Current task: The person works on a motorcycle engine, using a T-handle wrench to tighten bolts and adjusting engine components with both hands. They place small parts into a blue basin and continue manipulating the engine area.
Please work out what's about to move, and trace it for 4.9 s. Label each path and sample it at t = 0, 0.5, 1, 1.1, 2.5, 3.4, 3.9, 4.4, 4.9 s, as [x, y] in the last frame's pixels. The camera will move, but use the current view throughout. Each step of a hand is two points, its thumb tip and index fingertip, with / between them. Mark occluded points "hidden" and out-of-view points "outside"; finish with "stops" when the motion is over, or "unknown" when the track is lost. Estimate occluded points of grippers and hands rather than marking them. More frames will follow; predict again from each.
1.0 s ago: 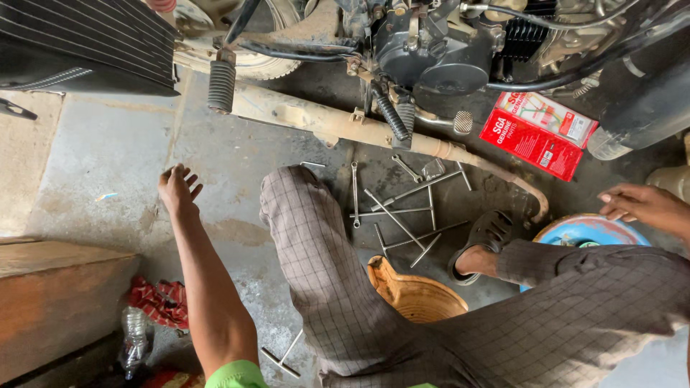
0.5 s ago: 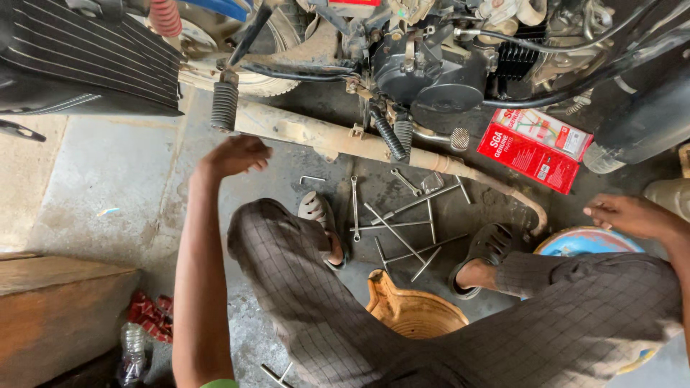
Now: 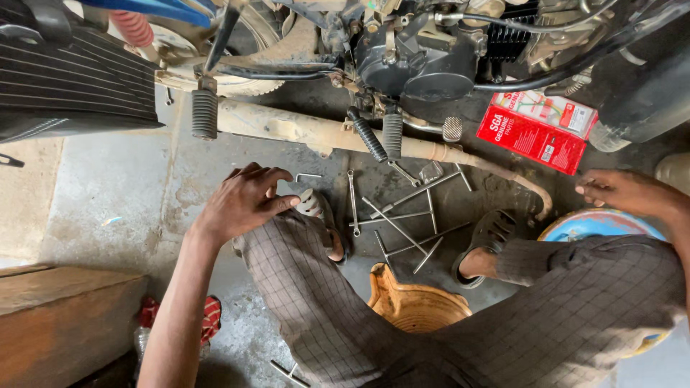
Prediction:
left hand: [296, 197]/[286, 180] [303, 193]/[293, 174] [293, 193]/[287, 183] [296, 193]/[288, 185] [358, 159]/[348, 149] [374, 166]/[368, 154] [376, 167]/[369, 152] stops
right hand: [574, 191]/[576, 188] [581, 192]/[582, 191] [574, 194]/[575, 195] [572, 195]/[574, 195] [561, 202]/[570, 199] [562, 201]/[571, 200] [571, 208]/[572, 200] [571, 207]/[574, 203] [580, 212]/[573, 200]

